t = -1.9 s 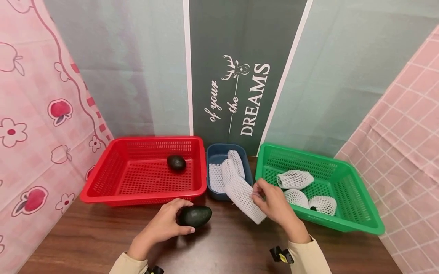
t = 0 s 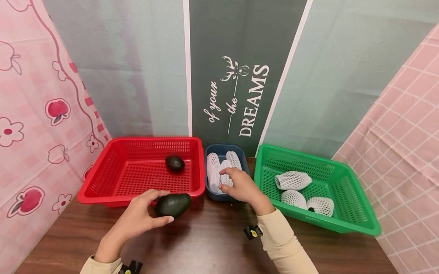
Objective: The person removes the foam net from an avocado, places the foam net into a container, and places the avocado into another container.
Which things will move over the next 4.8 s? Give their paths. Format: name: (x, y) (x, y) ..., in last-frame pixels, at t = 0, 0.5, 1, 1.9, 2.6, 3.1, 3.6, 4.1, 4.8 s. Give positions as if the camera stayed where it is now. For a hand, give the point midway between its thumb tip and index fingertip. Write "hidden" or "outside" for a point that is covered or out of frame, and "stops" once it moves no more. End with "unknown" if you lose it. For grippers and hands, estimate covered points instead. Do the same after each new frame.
dark green avocado: (174, 205) (171, 194) (169, 181) (150, 182) (178, 184) stops
left hand: (174, 210) (174, 197) (171, 182) (182, 188) (208, 199) (215, 202) (228, 202) (239, 204) (248, 214)
right hand: (224, 181) (213, 184) (207, 187) (217, 192) (244, 192) (256, 192) (269, 189) (279, 190) (291, 193)

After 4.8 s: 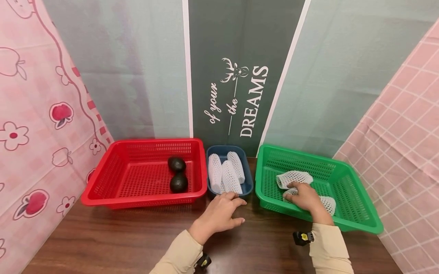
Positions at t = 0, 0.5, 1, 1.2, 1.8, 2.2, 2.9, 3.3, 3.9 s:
dark green avocado: (291, 195) (290, 196) (289, 195) (289, 191) (292, 182) (290, 184) (274, 183) (262, 186) (244, 194)
white foam net: (291, 194) (290, 196) (288, 195) (289, 190) (292, 181) (289, 182) (273, 181) (260, 183) (243, 192)
left hand: (249, 214) (248, 218) (244, 217) (245, 215) (241, 202) (237, 204) (216, 202) (209, 204) (210, 218)
right hand: (292, 193) (291, 197) (290, 197) (292, 190) (295, 179) (291, 184) (275, 183) (264, 187) (247, 201)

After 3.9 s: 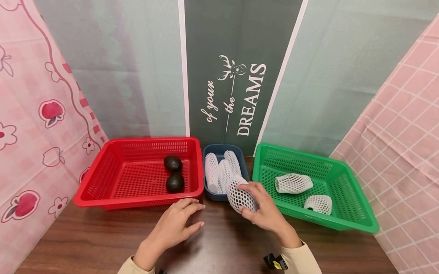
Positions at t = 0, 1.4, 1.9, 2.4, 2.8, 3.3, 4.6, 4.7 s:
dark green avocado: (241, 196) (220, 212) (218, 212) (220, 212) (221, 211) (222, 212) (217, 213) (216, 213)
white foam net: (241, 195) (219, 211) (217, 211) (220, 212) (222, 211) stops
left hand: (207, 219) (198, 223) (197, 222) (201, 218) (201, 212) (208, 212) (211, 216) (210, 216)
right hand: (244, 201) (227, 218) (229, 216) (236, 216) (239, 214) (240, 213) (244, 212) (245, 212)

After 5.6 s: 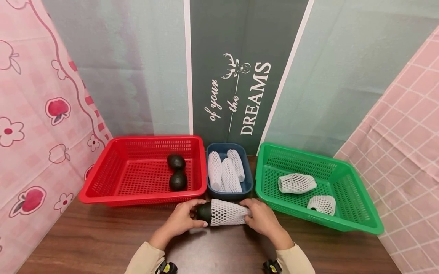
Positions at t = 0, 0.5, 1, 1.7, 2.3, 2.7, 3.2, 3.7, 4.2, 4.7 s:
dark green avocado: (213, 212) (213, 212) (210, 213) (204, 213) (197, 209) (190, 203) (182, 197) (176, 193) (169, 181) (157, 182)
white foam net: (228, 213) (226, 213) (229, 215) (237, 211) (242, 191) (241, 174) (241, 167) stops
left hand: (210, 216) (217, 216) (216, 217) (209, 217) (202, 212) (194, 206) (186, 200) (180, 196) (171, 184) (163, 179)
right hand: (248, 212) (236, 213) (238, 212) (249, 205) (250, 184) (252, 168) (253, 162) (249, 165) (231, 171) (222, 182)

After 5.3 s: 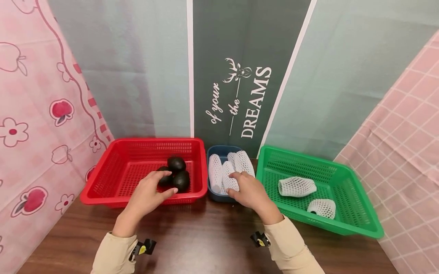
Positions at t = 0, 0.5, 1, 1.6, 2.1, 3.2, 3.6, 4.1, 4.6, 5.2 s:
white foam net: (297, 186) (297, 186) (297, 186) (297, 186) (289, 187) (290, 190) (289, 193) (290, 192) (290, 182) (285, 181)
left hand: (176, 184) (191, 185) (206, 187) (220, 192) (228, 197) (239, 219) (236, 226) (235, 221) (235, 209) (226, 207)
right hand: (233, 185) (251, 181) (269, 181) (284, 183) (294, 186) (304, 187) (303, 192) (302, 193) (301, 185) (296, 185)

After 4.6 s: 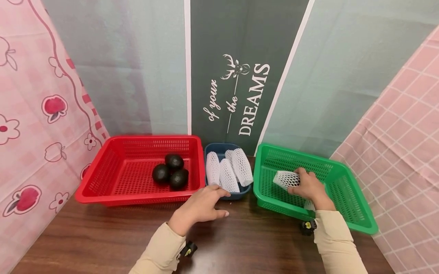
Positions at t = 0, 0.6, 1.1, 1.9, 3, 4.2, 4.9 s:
dark green avocado: (292, 181) (288, 181) (276, 183) (256, 188) (230, 206) (225, 208) (225, 208)
white foam net: (288, 180) (284, 180) (273, 182) (253, 187) (226, 205) stops
left hand: (233, 208) (224, 205) (212, 203) (200, 207) (194, 217) (195, 217) (206, 209)
right hand: (298, 183) (293, 183) (281, 184) (261, 190) (233, 208) (231, 211) (239, 211)

